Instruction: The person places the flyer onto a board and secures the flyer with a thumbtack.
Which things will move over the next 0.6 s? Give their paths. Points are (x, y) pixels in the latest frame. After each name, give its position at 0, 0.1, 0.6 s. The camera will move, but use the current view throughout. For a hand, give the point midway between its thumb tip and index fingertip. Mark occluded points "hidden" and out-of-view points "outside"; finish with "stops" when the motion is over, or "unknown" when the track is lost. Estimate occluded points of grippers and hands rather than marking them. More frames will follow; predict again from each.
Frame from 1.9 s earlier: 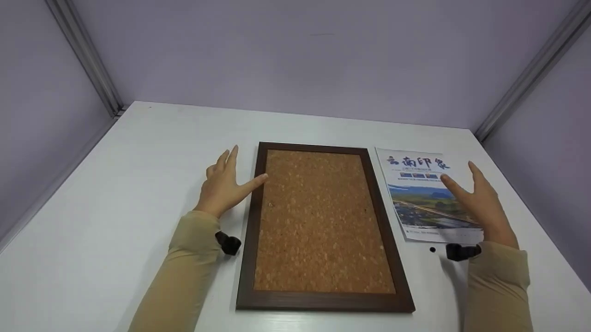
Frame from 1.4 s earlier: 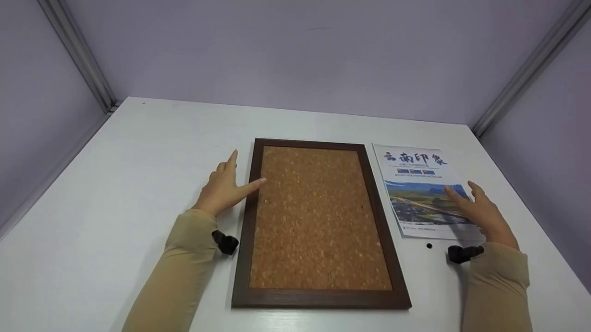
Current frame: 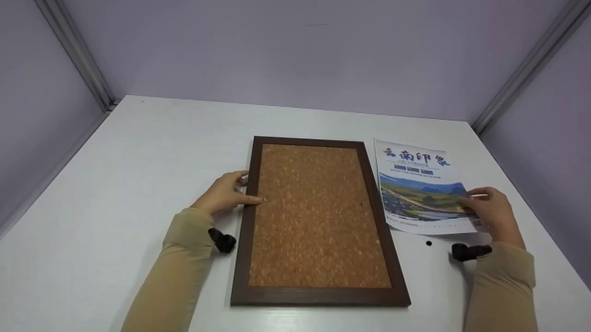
right hand: (461, 193) (461, 195) (471, 186)

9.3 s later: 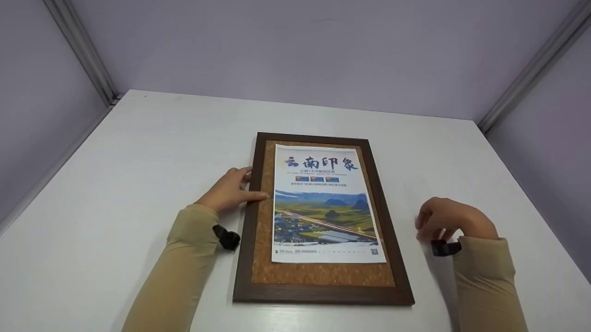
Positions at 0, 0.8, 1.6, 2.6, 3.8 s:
small black thumbtack: (423, 250) (423, 250) hidden (417, 211) (356, 157)
right hand: (418, 233) (425, 216) (426, 238) (414, 206) (360, 154)

